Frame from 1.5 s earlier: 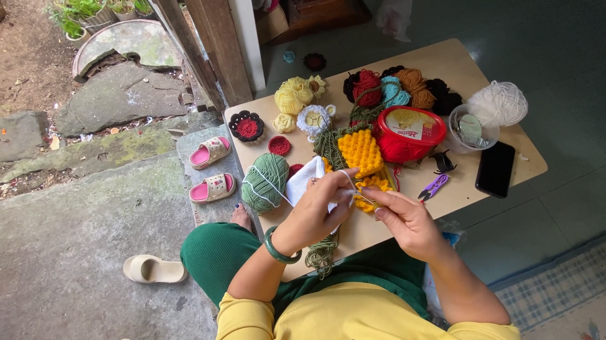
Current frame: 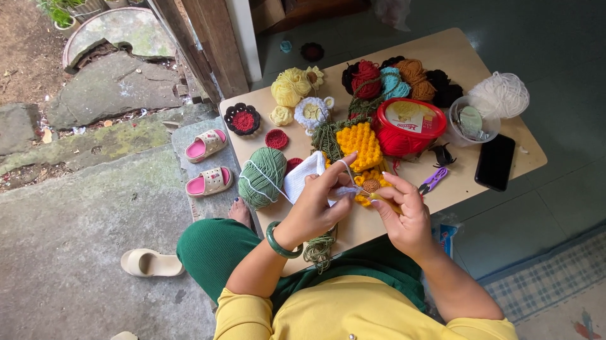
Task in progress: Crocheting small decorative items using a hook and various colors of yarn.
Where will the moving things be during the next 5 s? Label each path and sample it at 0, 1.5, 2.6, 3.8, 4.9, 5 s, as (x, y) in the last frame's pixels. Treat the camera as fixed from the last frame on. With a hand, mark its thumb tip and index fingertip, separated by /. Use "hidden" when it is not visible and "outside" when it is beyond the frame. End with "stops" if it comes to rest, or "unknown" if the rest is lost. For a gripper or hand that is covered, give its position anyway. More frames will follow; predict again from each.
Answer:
crochet hook with yellow handle: (381, 199) (375, 200) (371, 189) (369, 197) (388, 201) (389, 201)
left hand: (352, 197)/(354, 155) (351, 201)/(361, 168) (352, 188)/(353, 165) (348, 196)/(355, 173) (360, 203)/(363, 164) (357, 202)/(361, 165)
right hand: (376, 201)/(387, 174) (383, 208)/(366, 196) (376, 199)/(360, 181) (381, 205)/(363, 193) (382, 205)/(396, 180) (383, 204)/(397, 181)

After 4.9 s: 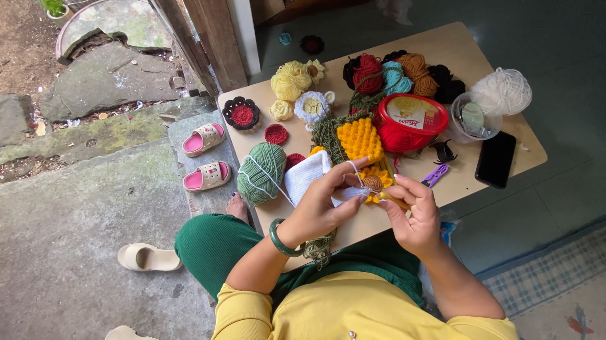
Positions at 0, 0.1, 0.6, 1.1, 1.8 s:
left hand: (362, 200)/(366, 160) (359, 199)/(364, 161) (356, 196)/(367, 173) (359, 199)/(373, 165) (355, 200)/(365, 169)
right hand: (383, 202)/(398, 177) (385, 201)/(399, 177) (391, 207)/(395, 181) (386, 206)/(374, 191) (385, 207)/(374, 191)

